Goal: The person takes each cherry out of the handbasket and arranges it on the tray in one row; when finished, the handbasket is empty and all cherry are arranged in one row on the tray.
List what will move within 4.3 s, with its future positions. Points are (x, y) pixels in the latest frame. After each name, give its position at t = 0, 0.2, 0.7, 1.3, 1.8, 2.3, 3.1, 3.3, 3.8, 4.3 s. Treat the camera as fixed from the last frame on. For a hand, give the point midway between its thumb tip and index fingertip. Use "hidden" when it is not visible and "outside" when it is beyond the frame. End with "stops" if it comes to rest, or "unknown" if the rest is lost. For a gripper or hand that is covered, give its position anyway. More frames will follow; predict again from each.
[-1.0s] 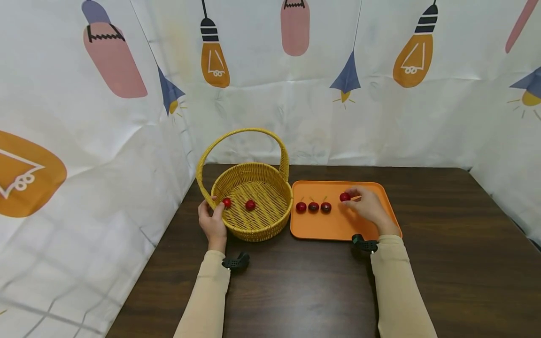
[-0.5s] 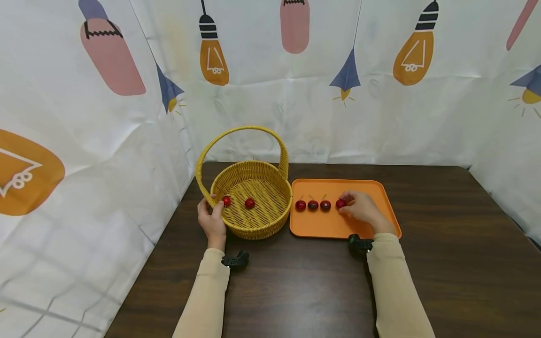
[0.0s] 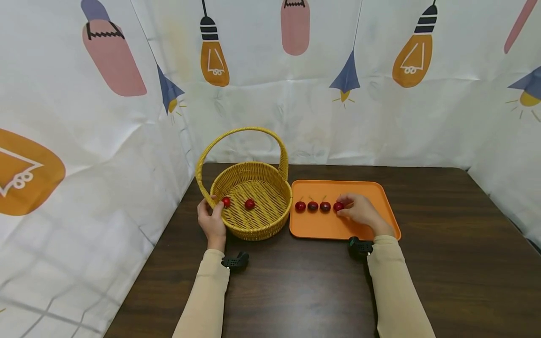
right hand: (331, 208) (330, 209) (330, 209) (333, 202) (305, 195) (261, 206) (237, 211) (236, 206) (234, 203) (231, 213)

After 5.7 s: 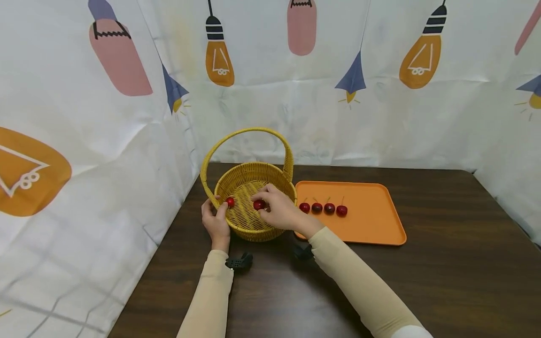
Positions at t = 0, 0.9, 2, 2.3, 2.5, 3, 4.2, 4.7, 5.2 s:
dark red cherry: (259, 205) (309, 199) (359, 195) (360, 198) (361, 197) (362, 204) (354, 209) stops
right hand: (247, 207) (299, 200) (349, 196) (352, 200) (353, 199) (354, 205) (346, 211) (352, 205) (323, 201)

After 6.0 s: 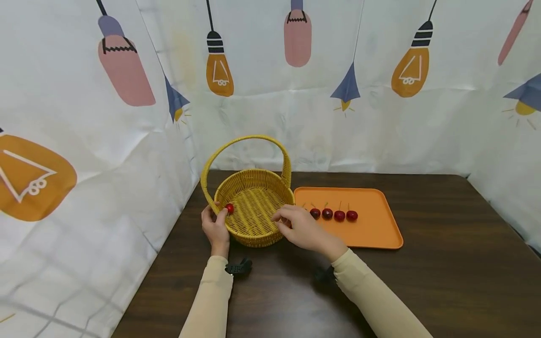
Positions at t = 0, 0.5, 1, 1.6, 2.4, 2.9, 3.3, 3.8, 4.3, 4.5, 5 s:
bright red cherry: (229, 208) (229, 208) (229, 208) (229, 208) (232, 219) (253, 207) (266, 208) (284, 205) (299, 205) (308, 202) (322, 198)
right hand: (265, 225) (239, 219) (229, 213) (225, 213) (222, 223) (240, 212) (254, 209) (272, 208) (286, 207) (295, 203) (309, 199)

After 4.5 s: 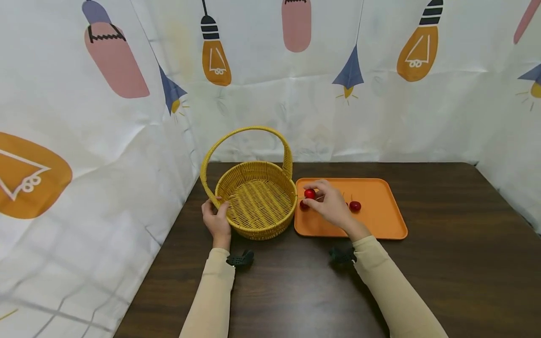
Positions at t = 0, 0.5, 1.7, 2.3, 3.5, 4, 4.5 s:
bright red cherry: (310, 194) (324, 190) (360, 187) (366, 195) (367, 205) stops
right hand: (296, 196) (310, 191) (349, 186) (355, 196) (360, 206) stops

